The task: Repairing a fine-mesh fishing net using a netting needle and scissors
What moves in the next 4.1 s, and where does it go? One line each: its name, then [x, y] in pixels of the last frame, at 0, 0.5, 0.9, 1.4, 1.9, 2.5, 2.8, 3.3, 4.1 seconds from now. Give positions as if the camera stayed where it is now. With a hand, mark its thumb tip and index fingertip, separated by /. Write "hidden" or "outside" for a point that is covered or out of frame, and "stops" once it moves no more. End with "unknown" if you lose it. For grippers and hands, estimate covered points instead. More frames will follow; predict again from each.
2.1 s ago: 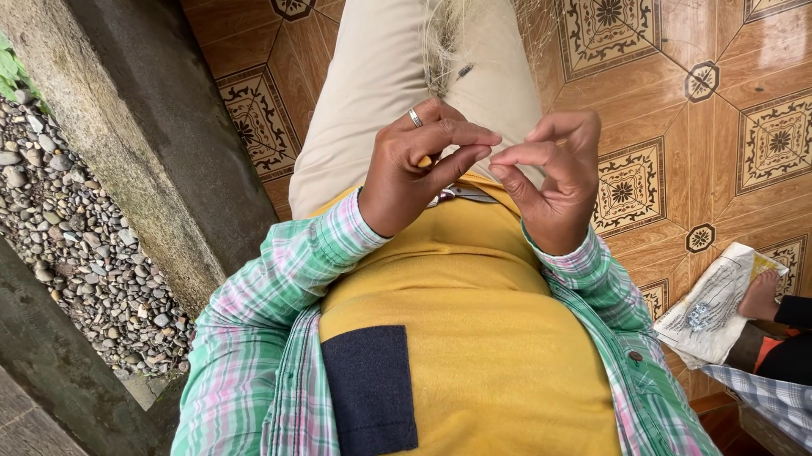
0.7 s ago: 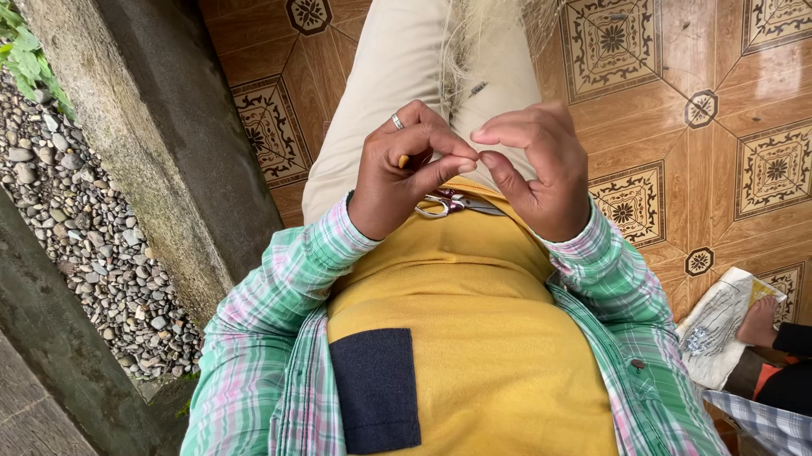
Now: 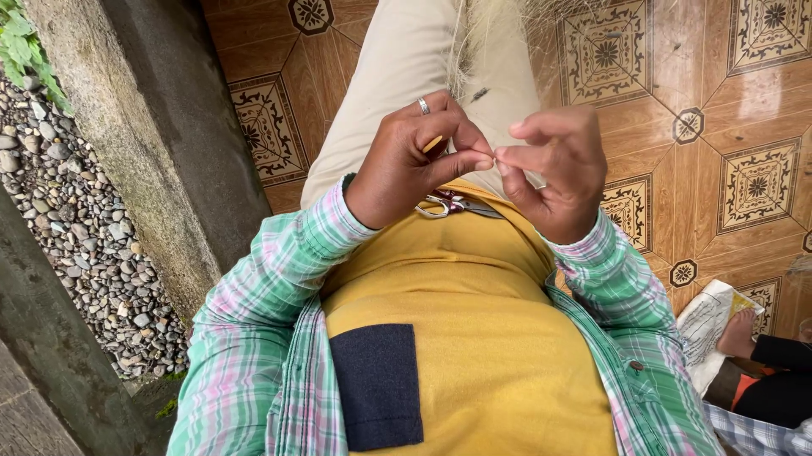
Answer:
orange netting needle: [429, 147] [459, 133] [457, 137] [454, 152] [443, 135] [451, 147] [463, 160] [460, 169] [439, 227]
fine-mesh fishing net: [485, 44] [482, 42] [484, 39] [487, 48] [485, 50] [485, 54] [482, 55] [483, 60] [495, 69]
left hand: [497, 159]/[485, 151] [500, 164]/[473, 158] [506, 152]/[498, 145] [503, 144]/[504, 148] [503, 155]/[507, 153] [510, 150]/[505, 153] [510, 151]/[509, 154] [510, 158]/[510, 157] [485, 203]/[493, 199]
right hand: [502, 159]/[497, 157] [502, 165]/[496, 169] [515, 153]/[510, 155] [518, 139]/[518, 142] [522, 150]/[528, 149] [521, 145]/[526, 147] [526, 152]/[525, 152] [531, 162]/[526, 162] [526, 190]/[526, 191]

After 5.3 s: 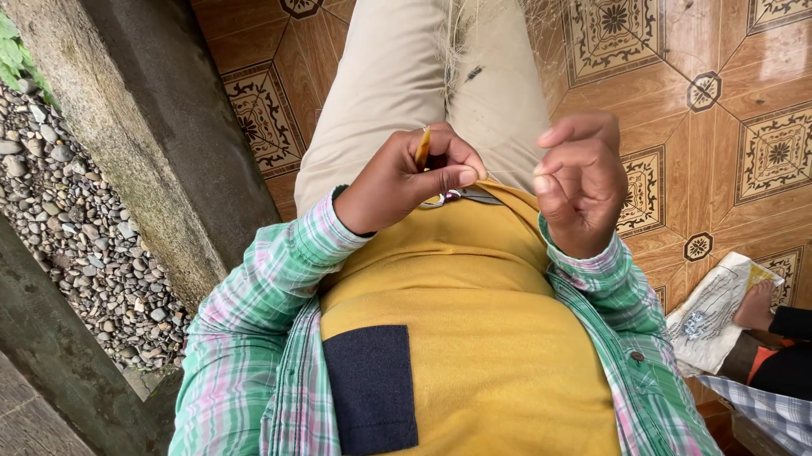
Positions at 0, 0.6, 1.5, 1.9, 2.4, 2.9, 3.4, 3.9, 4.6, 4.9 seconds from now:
orange netting needle: [421, 155] [419, 147] [458, 197] [425, 145] [421, 134] [430, 125] [437, 130] [444, 153] [433, 136] [432, 136]
left hand: [482, 180]/[480, 179] [487, 171]/[492, 161] [516, 183]/[518, 178] [492, 141]/[491, 134] [500, 147]/[495, 134] [498, 151]/[488, 140] [496, 148]/[488, 136] [489, 141]/[493, 137] [498, 139]/[500, 137] [498, 133]/[498, 129]
right hand: [536, 179]/[539, 175] [510, 178]/[518, 173] [528, 194]/[534, 190] [513, 151]/[513, 127] [500, 141]/[510, 137] [499, 155]/[506, 160] [503, 143]/[499, 157] [498, 139]/[503, 144] [504, 151]/[516, 141] [504, 147]/[511, 135]

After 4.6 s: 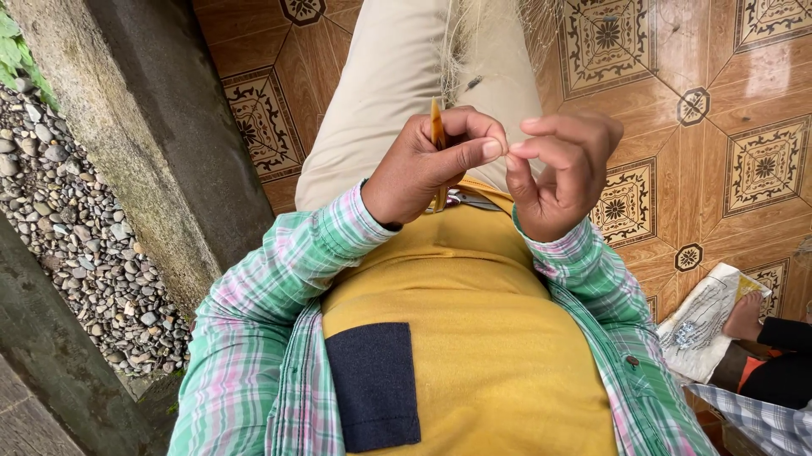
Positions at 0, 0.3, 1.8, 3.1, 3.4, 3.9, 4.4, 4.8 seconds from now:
orange netting needle: [439, 142] [438, 142] [434, 177] [444, 149] [449, 131] [434, 141] [363, 171] [398, 204]
silver and purple scissors: [457, 198] [457, 198] [457, 198] [457, 198] [457, 198] [457, 198] [451, 200] [465, 233]
left hand: [502, 146]/[503, 144] [501, 140]/[501, 136] [478, 157]/[482, 156] [482, 115]/[470, 125] [491, 120]/[481, 133] [478, 144]/[469, 138] [431, 185]/[432, 186] [438, 239]/[466, 207]
right hand: [507, 158]/[519, 149] [507, 154]/[514, 142] [532, 180]/[535, 179] [547, 172]/[551, 174] [518, 165]/[520, 170] [529, 158]/[529, 162] [523, 162]/[522, 162] [557, 167]/[560, 164]

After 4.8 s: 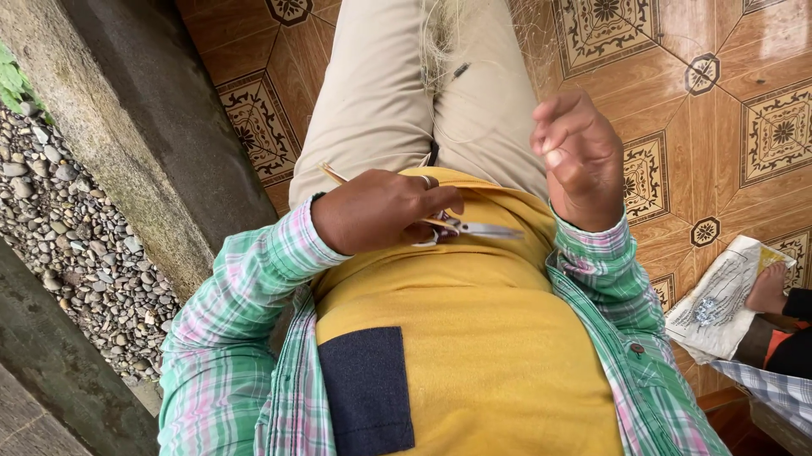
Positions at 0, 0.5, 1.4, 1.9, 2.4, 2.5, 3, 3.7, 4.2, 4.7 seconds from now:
orange netting needle: [387, 203] [437, 227] [422, 203] [424, 203] [423, 204] [423, 204] [420, 207] [437, 100] [409, 113] [393, 127]
silver and purple scissors: [457, 228] [486, 227] [492, 195] [494, 194] [493, 194] [493, 194] [437, 217] [446, 203] stops
fine-mesh fishing net: [454, 35] [459, 29] [459, 35] [462, 35] [461, 36] [461, 36] [452, 39] [460, 15] [484, 6] [482, 8]
left hand: [430, 236]/[456, 201] [469, 252]/[486, 212] [475, 223]/[474, 194] [470, 221]/[473, 193] [469, 221]/[471, 196] [468, 221]/[472, 197] [420, 228]/[433, 200] [477, 116]/[475, 72] [458, 109]/[450, 112] [439, 125]/[430, 124]
right hand: [545, 154]/[549, 151] [560, 164]/[560, 156] [571, 179]/[569, 168] [571, 181]/[569, 168] [569, 184]/[567, 171] [569, 184]/[567, 171] [557, 163]/[558, 153] [552, 167]/[550, 159] [554, 154]/[555, 151] [531, 94]/[534, 44]

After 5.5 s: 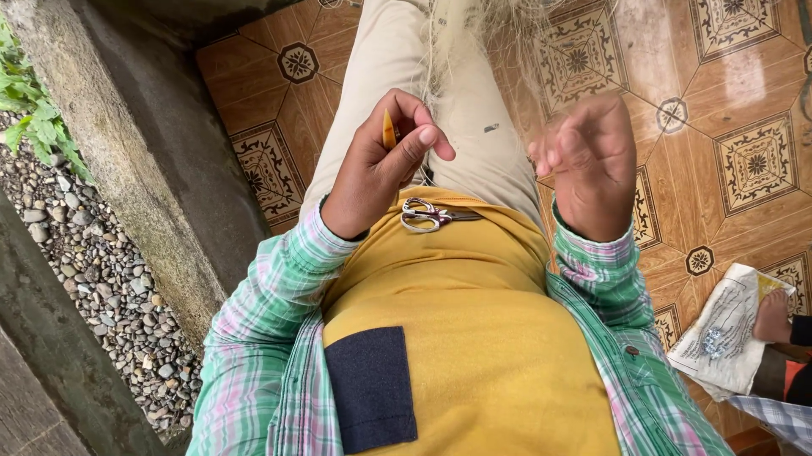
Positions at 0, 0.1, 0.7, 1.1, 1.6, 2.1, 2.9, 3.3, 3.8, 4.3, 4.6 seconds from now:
orange netting needle: [388, 136] [389, 140] [399, 146] [401, 154] [361, 141] [371, 149] [381, 116] [388, 120] [392, 118] [386, 118] [388, 129]
fine-mesh fishing net: [476, 44] [467, 57] [443, 79] [450, 84] [442, 76] [442, 80] [450, 83] [449, 84] [449, 75] stops
left hand: [432, 127]/[429, 128] [429, 133]/[428, 135] [436, 135]/[427, 140] [437, 147]/[433, 150] [394, 119]/[398, 124] [410, 131]/[410, 138] [421, 102]/[416, 110] [428, 106]/[424, 114] [428, 105]/[425, 113] [423, 107]/[418, 114] [426, 115]/[423, 121]
right hand: [566, 134]/[572, 128] [558, 144]/[565, 138] [535, 152]/[545, 125] [576, 220]/[568, 204] [522, 118]/[525, 121] [538, 167]/[538, 146] [568, 122]/[586, 98] [536, 140]/[544, 107] [569, 122]/[599, 102] [559, 138]/[536, 153] [552, 137]/[521, 123]

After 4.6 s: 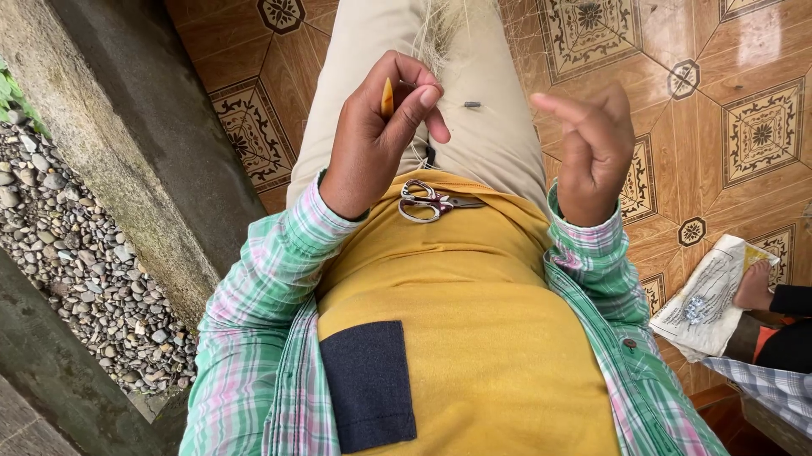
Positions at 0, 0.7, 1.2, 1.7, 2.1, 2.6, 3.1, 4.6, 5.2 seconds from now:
orange netting needle: [387, 104] [389, 110] [386, 108] [392, 105] [413, 128] [374, 171] [458, 246] [475, 255] [435, 147]
fine-mesh fishing net: [454, 35] [454, 47] [452, 50] [449, 50] [447, 54] [445, 59] [443, 58] [442, 55] [449, 35]
left hand: [433, 88]/[429, 95] [438, 93]/[433, 100] [436, 92]/[432, 99] [442, 91]/[439, 100] [440, 113]/[426, 83] [465, 174]/[437, 155] [516, 282]/[504, 268] [532, 292]/[544, 276] [489, 132]/[501, 105]
right hand: [575, 114]/[541, 98] [539, 115]/[508, 86] [531, 137]/[495, 113] [517, 135]/[508, 127] [533, 132]/[525, 130] [545, 143]/[535, 149] [534, 138]/[526, 142] [543, 155]/[529, 154] [533, 145]/[520, 147]

